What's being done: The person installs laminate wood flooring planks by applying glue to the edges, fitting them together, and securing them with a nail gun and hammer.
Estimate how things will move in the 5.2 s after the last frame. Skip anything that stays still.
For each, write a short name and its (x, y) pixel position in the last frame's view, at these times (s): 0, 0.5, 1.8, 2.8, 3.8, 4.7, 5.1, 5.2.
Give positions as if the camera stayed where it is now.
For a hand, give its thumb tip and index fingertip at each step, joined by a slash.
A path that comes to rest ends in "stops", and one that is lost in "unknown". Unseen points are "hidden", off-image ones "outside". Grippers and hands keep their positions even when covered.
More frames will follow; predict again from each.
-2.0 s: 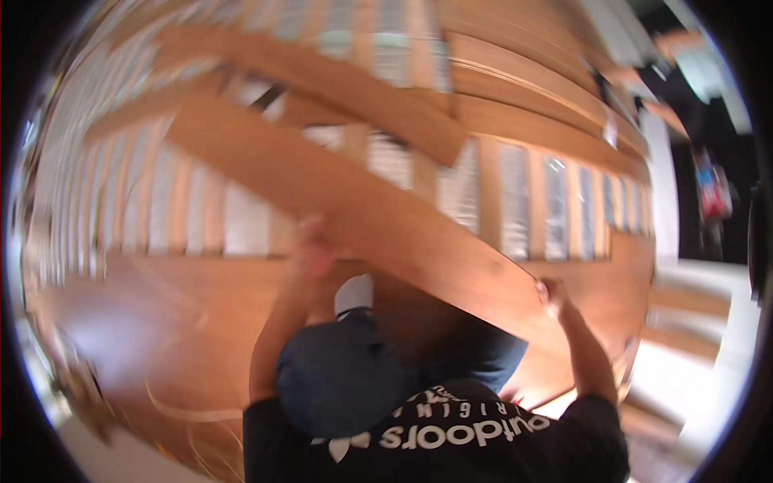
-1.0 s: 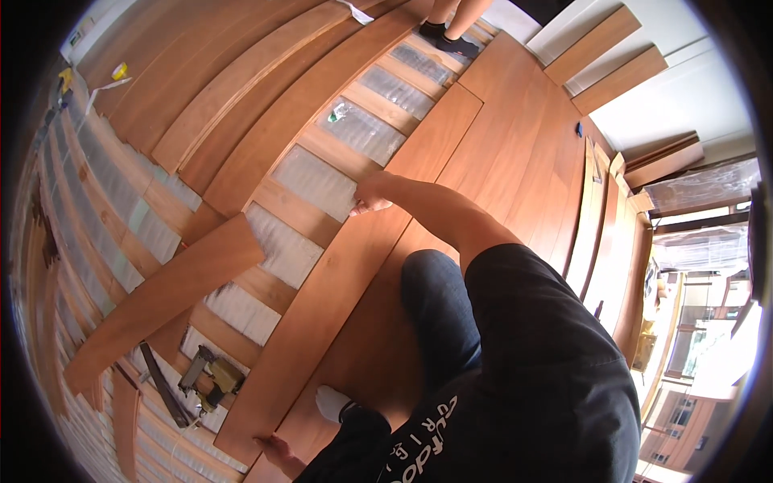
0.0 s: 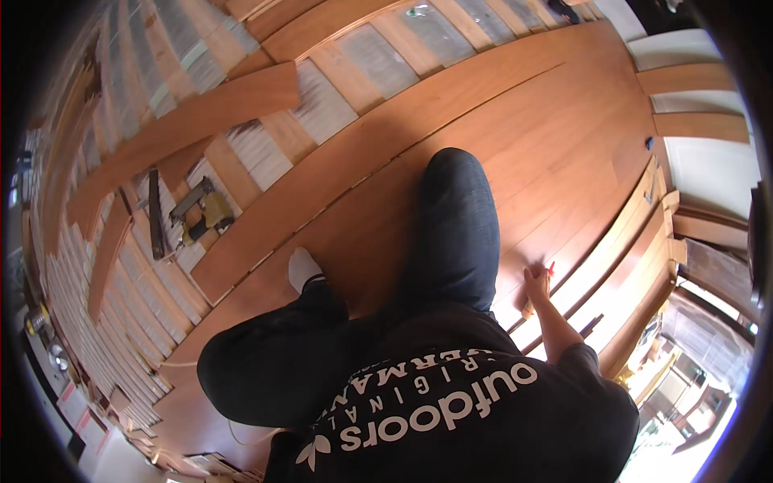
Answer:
long wooden floor plank: (350, 155) (350, 155) (350, 155) (412, 160) (367, 147) (392, 127) (335, 157) (332, 151)
white glue bottle with red nozzle: (537, 291) hidden (583, 158) (595, 22) (648, 122) (636, 110) (634, 100) (635, 93)
shorter wooden floor plank: (175, 130) (175, 130) (177, 130) (174, 90) stops
left hand: (286, 353)/(291, 362) (334, 383)/(338, 391) (274, 106)/(276, 112) (418, 128)/(405, 108) (401, 135)/(392, 113) (394, 146)/(378, 105) (344, 167)/(324, 129) (373, 141)/(354, 104)
right hand: (526, 270)/(537, 267) (543, 277)/(554, 273) (584, 191)/(564, 167) (607, 43)/(575, 32) (651, 146)/(629, 126) (649, 143)/(617, 122) (648, 134)/(615, 111) (655, 137)/(620, 110)

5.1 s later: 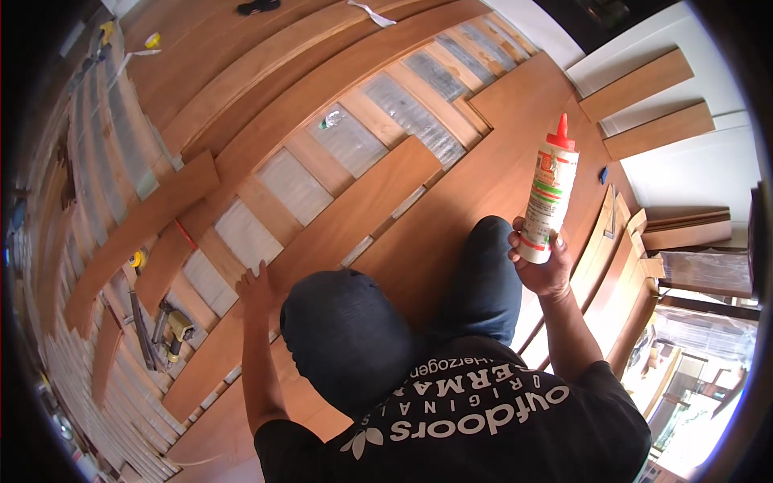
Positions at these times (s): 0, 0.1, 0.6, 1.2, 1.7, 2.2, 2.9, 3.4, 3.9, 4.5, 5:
long wooden floor plank: (290, 266) (288, 262) (341, 238) (293, 181) (387, 260) (360, 265) (346, 274) (411, 269) (336, 299) (300, 213) (348, 185)
white glue bottle with red nozzle: (547, 196) (546, 190) (623, 212) (610, 227) (636, 183) (636, 136) (647, 181) (613, 195) (597, 190) (616, 235) (593, 242)
left hand: (288, 291)/(265, 260) (308, 267)/(285, 236) (326, 244)/(311, 221) (199, 230)/(196, 236) (289, 296)/(270, 309) (276, 303)/(264, 315) (268, 306)/(258, 320) (284, 307)/(271, 304) (258, 389)/(230, 369) (251, 278)/(245, 263) (320, 204)/(315, 197)
right hand: (564, 237)/(526, 215) (570, 244)/(529, 215) (638, 265)/(626, 227) (631, 241)/(615, 216) (650, 207)/(637, 172) (640, 148)/(630, 119) (646, 202)/(641, 175) (635, 205)/(618, 178) (613, 199)/(595, 179) (631, 246)/(616, 225) (614, 250)/(603, 229)

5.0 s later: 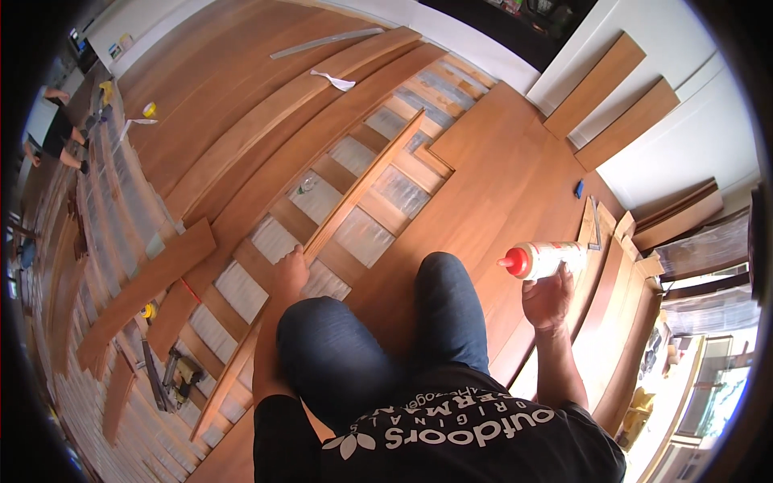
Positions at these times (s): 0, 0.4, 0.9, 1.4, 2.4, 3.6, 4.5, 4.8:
long wooden floor plank: (316, 244) (275, 300) (247, 347) (248, 348) (253, 348) (233, 357) (266, 318) (271, 318)
white glue bottle with red nozzle: (543, 260) (406, 234) (202, 325) (163, 432) (181, 395) (199, 345) (272, 253) (287, 241)
left hand: (303, 261)/(298, 256) (248, 333)/(243, 325) (258, 326)/(256, 323) (253, 309)/(250, 301) (258, 319)/(255, 312) (228, 368)/(224, 365) (254, 339)/(254, 333) (234, 375)/(229, 368)
right hand: (567, 263)/(553, 245) (441, 209)/(419, 204) (221, 291)/(217, 284) (168, 420)/(160, 411) (197, 373)/(192, 361) (219, 331)/(213, 317) (292, 248)/(291, 235) (302, 239)/(303, 227)

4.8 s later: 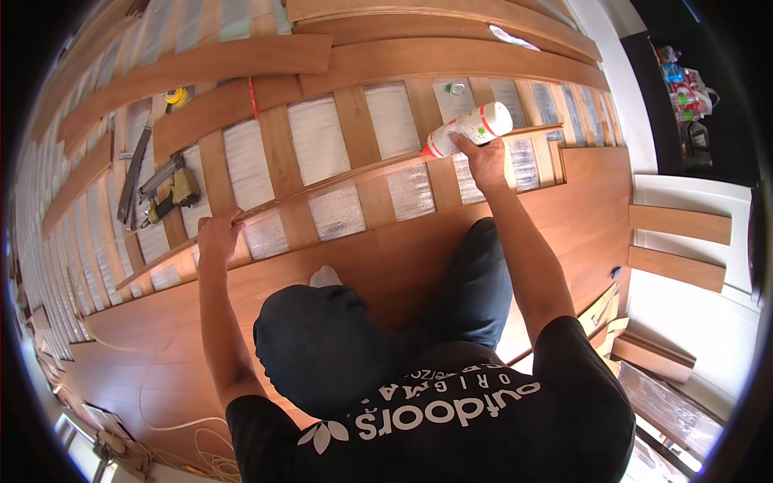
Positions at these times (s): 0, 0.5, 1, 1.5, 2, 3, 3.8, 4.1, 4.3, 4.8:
long wooden floor plank: (332, 184) (362, 177) (361, 170) (357, 159) (355, 155) (354, 175) (375, 188) (369, 193) (374, 196) (379, 200)
white glue bottle with red nozzle: (467, 132) (558, 125) (587, 123) (585, 130) (600, 236) (542, 303) stops
left hand: (245, 223)/(242, 211) (265, 218)/(266, 203) (259, 218)/(262, 204) (258, 213)/(260, 202) (264, 212)/(265, 203) (275, 225)/(278, 220) (273, 198)/(260, 210) (274, 189)/(261, 201) (279, 193)/(266, 204) (279, 194)/(264, 207)
right hand: (455, 137)/(461, 127) (541, 125)/(549, 121) (572, 119)/(581, 120) (562, 125)/(577, 124) (588, 227)/(591, 228) (403, 175)/(402, 180) (427, 196)/(421, 195) (422, 199)/(415, 202) (426, 202)/(418, 207) (390, 235)/(391, 242)

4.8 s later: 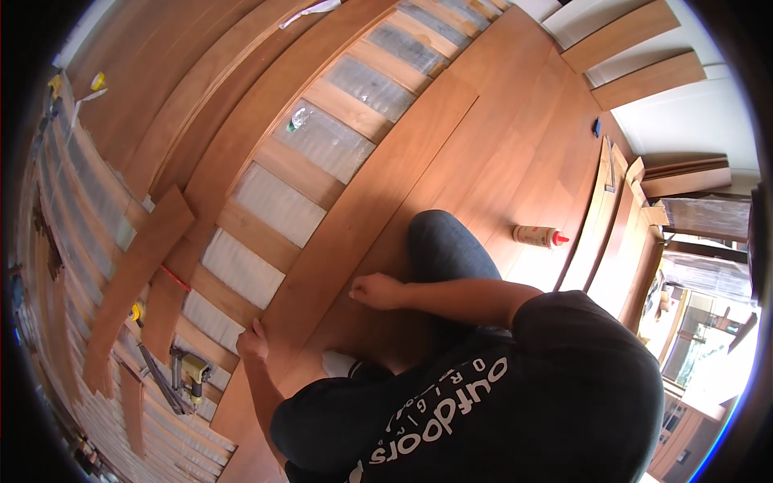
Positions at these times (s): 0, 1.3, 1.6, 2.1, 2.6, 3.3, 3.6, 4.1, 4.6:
long wooden floor plank: (348, 229) (311, 253) (310, 259) (310, 263) (289, 271) (316, 273) stops
left hand: (256, 319)/(256, 333) (285, 337)/(260, 335) (313, 352)/(284, 349) unknown
right hand: (350, 294)/(358, 294) (326, 202)/(311, 178) (217, 221)/(201, 191) (293, 277)/(278, 265) (289, 276)/(275, 268) (241, 332)/(223, 328) (257, 370)/(240, 372) (247, 379)/(238, 382) (179, 466)/(175, 468)

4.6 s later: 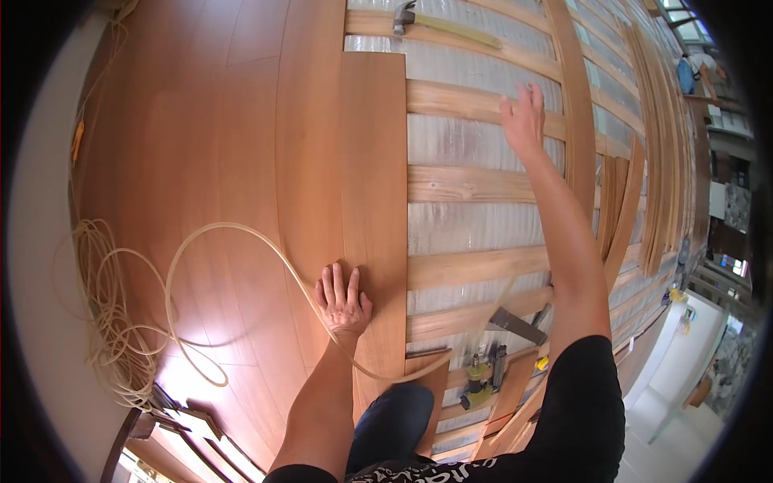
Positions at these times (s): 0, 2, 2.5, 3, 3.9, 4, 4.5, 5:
claw hammer with yellow-green handle: (437, 24) (457, 441) (464, 426) (450, 432) (452, 443) (456, 449) (437, 449) (439, 449)
left hand: (363, 295)/(355, 270) (392, 416)/(406, 403) (391, 429)/(406, 414) unknown
right hand: (509, 102)/(520, 87) (451, 445)/(458, 440) (453, 429)/(463, 420) (446, 436)/(454, 427) (444, 446)/(452, 439) (446, 449)/(451, 444) (431, 439)/(434, 435) (435, 445)/(436, 444)

